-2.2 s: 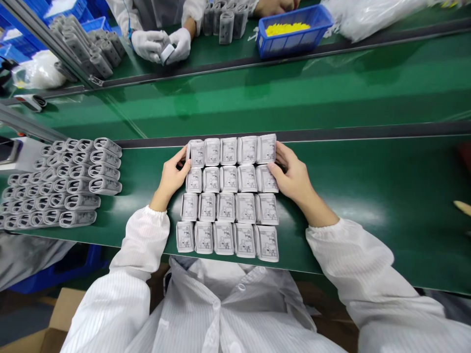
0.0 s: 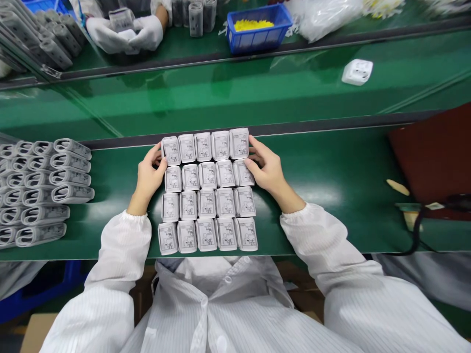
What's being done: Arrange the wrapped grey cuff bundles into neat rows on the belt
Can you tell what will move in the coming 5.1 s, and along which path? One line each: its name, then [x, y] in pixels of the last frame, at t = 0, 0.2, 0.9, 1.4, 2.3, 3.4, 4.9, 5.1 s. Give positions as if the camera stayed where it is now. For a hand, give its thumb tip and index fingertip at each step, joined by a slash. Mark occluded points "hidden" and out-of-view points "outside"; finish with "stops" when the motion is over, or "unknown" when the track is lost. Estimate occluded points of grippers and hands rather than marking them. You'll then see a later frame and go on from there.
left hand: [167, 156]/[162, 142] [168, 156]/[162, 142] [169, 157]/[163, 141] [167, 156]/[162, 141] [167, 157]/[163, 140] [165, 156]/[162, 141] [163, 165]/[171, 165] [163, 164]/[170, 166]
right hand: [245, 160]/[244, 134] [245, 159]/[244, 134] [239, 165]/[232, 155] [252, 162]/[245, 133] [241, 165]/[233, 157] [255, 170]/[246, 132] [243, 162]/[249, 165] [247, 162]/[249, 165]

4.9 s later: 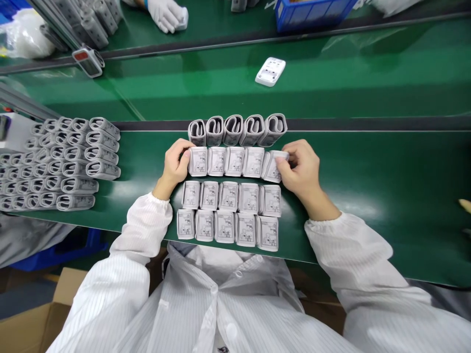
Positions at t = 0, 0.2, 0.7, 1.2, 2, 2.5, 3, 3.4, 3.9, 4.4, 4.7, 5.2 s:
left hand: [189, 150]/[194, 151] [189, 148]/[193, 152] [188, 147]/[191, 153] [188, 147]/[191, 153] [189, 146]/[192, 152] [204, 159]/[199, 149] [193, 148]/[196, 151] stops
right hand: [274, 156]/[279, 160] [278, 156]/[279, 160] [281, 155]/[280, 160] [280, 154]/[281, 161] [279, 154]/[283, 161] [279, 153]/[283, 160] [280, 153]/[283, 160] [280, 152]/[283, 160] [280, 152]/[284, 159] [287, 152]/[284, 158] stops

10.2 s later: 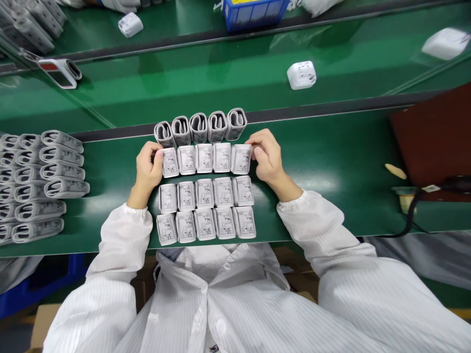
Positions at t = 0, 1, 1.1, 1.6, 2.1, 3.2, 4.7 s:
row of five grey cuff bundles: [204, 158] [203, 151] [203, 147] stops
pair of grey cuff bundles: [177, 197] [177, 197] [177, 197] [179, 195] [173, 179] stops
grey cuff bundle: [205, 193] [205, 193] [205, 193] [207, 194] [200, 173] stops
pair of grey cuff bundles: [233, 191] [233, 191] [233, 191] [233, 191] [223, 170] [227, 177] [226, 176]
left hand: [160, 150]/[162, 154] [172, 158]/[159, 155] [174, 158]/[160, 157] [172, 187]/[163, 186] [158, 168]/[157, 174] [156, 171]/[160, 174] [152, 171]/[154, 177]
right hand: [256, 148]/[244, 147] [240, 154]/[245, 149] [239, 154]/[245, 150] [241, 154]/[252, 148] [240, 155]/[252, 165] [238, 159]/[243, 164] [239, 157]/[247, 165]

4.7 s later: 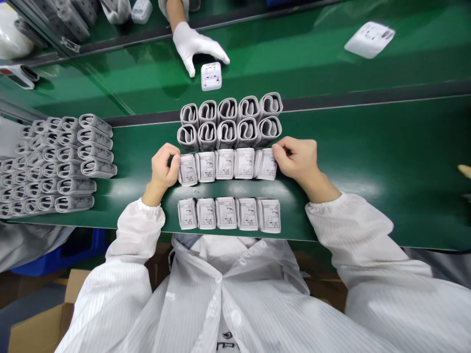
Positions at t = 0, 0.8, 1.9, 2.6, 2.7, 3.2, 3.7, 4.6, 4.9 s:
grey cuff bundle: [224, 164] [224, 163] [224, 163] [226, 161] [227, 162] [236, 184] [110, 192] [94, 190] [98, 173]
pair of grey cuff bundles: [255, 164] [254, 163] [255, 163] [258, 158] [259, 160] [267, 176] [280, 170] [247, 174] [234, 170]
left hand: [178, 155]/[177, 162] [178, 153]/[177, 159] [178, 152]/[178, 158] [217, 180]/[212, 147] [221, 181]/[218, 150] [221, 191]/[215, 152] [115, 179]/[91, 171] [108, 181]/[93, 179] [149, 179]/[127, 162]
right hand: [268, 146]/[276, 155] [268, 145]/[277, 155] [271, 147]/[274, 155] [227, 176]/[226, 150] [221, 175]/[220, 149] [228, 196]/[231, 158] [255, 179]/[254, 149] [244, 181]/[241, 163] [229, 178]/[227, 160]

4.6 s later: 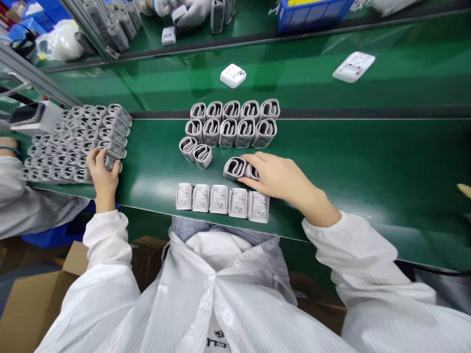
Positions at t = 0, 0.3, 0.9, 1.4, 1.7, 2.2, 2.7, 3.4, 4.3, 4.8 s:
pair of grey cuff bundles: [196, 152] [196, 152] [206, 159] [207, 157] [206, 157] [205, 158] [205, 158] [211, 149] stops
grey cuff bundle: [109, 164] [116, 147] stops
pair of grey cuff bundles: [244, 170] [232, 164] [242, 162] [242, 160] [241, 160] [241, 161] [241, 162] [249, 150] stops
row of five grey cuff bundles: [219, 199] [219, 199] [219, 199] [219, 199] [219, 199] [219, 199] [219, 199] [223, 198] [229, 188] [229, 188]
left hand: [121, 160]/[109, 157] [156, 163]/[140, 146] [202, 162]/[197, 141] [190, 152]/[195, 142] [190, 152]/[194, 142] [190, 152]/[194, 143] [191, 156]/[194, 141] [194, 205]/[191, 181] [198, 200]/[194, 174] [198, 201]/[193, 173]
right hand: [240, 175]/[240, 160] [227, 171]/[227, 156] [260, 142]/[252, 152] [260, 144]/[253, 152] [262, 143]/[250, 151] [265, 141]/[251, 150] [248, 155]/[250, 151] [254, 195]/[269, 198] [273, 172]/[281, 189] [273, 172]/[282, 188]

